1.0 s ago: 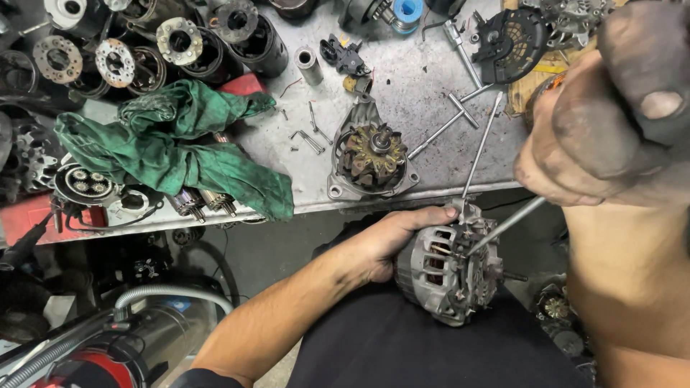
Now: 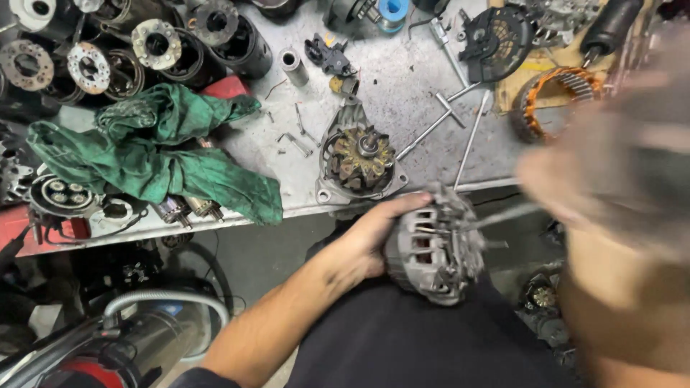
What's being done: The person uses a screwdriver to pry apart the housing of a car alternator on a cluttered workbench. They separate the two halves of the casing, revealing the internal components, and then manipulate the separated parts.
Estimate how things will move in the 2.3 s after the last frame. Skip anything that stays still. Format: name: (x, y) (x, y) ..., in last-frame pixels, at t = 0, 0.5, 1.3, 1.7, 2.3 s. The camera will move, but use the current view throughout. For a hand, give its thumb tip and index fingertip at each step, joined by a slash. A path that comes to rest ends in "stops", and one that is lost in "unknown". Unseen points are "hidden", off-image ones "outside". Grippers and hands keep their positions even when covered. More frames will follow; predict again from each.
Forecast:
silver alternator housing: (436, 246) (419, 177) (427, 181) (424, 182) (417, 178)
long screwdriver: (523, 209) (572, 252) (578, 261) (594, 258) (572, 247)
left hand: (430, 199)/(464, 209) (378, 163)/(397, 153) (391, 162)/(407, 147) (382, 161)/(404, 150) (374, 158)/(388, 149)
right hand: (632, 222)/(665, 69) (662, 303)/(661, 314) (658, 290)/(654, 311) (648, 289)/(652, 296) (668, 316)/(673, 338)

